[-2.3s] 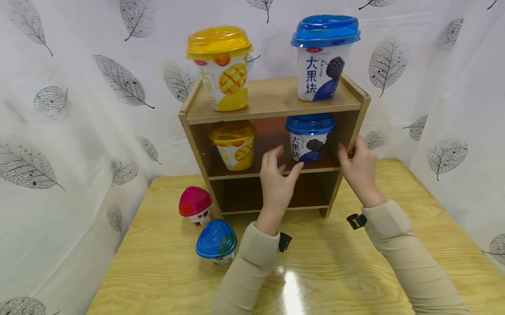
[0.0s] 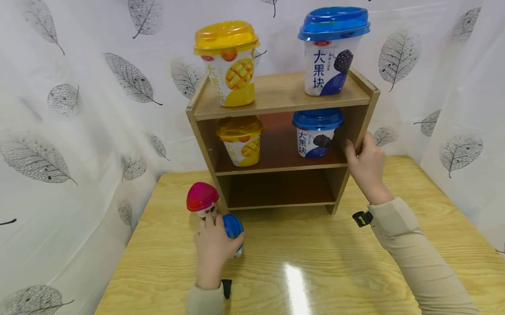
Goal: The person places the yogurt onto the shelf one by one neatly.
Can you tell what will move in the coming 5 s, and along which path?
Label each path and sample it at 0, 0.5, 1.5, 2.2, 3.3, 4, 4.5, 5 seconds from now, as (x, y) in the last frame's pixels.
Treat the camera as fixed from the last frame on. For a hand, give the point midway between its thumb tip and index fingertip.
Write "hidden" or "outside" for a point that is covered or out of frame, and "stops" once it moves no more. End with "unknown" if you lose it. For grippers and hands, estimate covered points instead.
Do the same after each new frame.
blue-lidded yogurt cup: (228, 235) (236, 240) (237, 239) (244, 236) (243, 233) (247, 233) stops
left hand: (231, 226) (245, 228) (241, 223) (248, 221) (241, 223) (239, 230) (237, 229) (238, 236)

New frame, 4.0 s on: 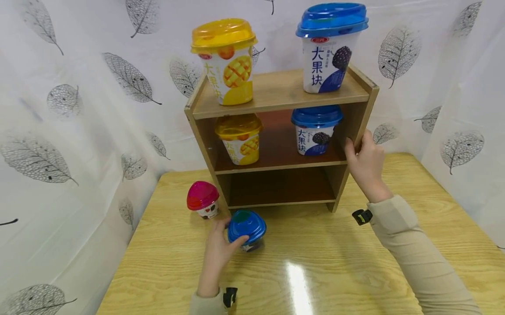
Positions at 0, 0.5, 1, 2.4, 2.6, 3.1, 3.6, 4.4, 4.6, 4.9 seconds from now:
blue-lidded yogurt cup: (247, 231) (248, 231) (248, 231) (249, 231) (249, 230) (249, 226) (250, 217) (249, 194) stops
left hand: (239, 228) (237, 228) (238, 234) (244, 235) (244, 233) (244, 231) (245, 222) (245, 198) stops

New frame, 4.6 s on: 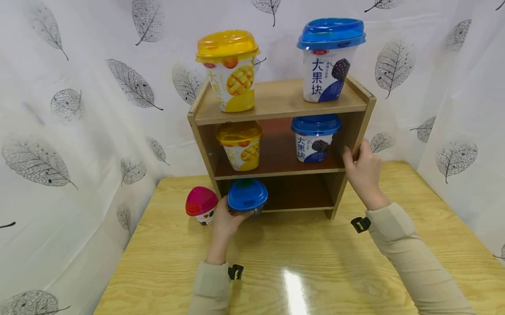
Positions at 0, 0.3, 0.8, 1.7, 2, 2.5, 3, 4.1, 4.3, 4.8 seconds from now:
left hand: (244, 203) (244, 202) (242, 205) (250, 206) (251, 204) (248, 201) (236, 210) (202, 189) (204, 192) (207, 193)

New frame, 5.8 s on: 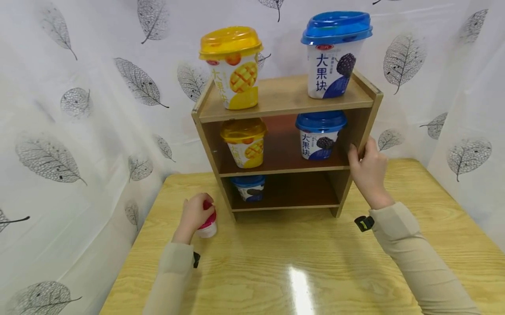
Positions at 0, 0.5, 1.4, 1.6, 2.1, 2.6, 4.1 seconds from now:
pink-lidded yogurt cup: (204, 217) (203, 219) (212, 227) (209, 227) (209, 228) (211, 227) (304, 194)
left hand: (213, 205) (200, 208) (217, 220) (206, 221) (203, 234) (212, 231) (299, 197)

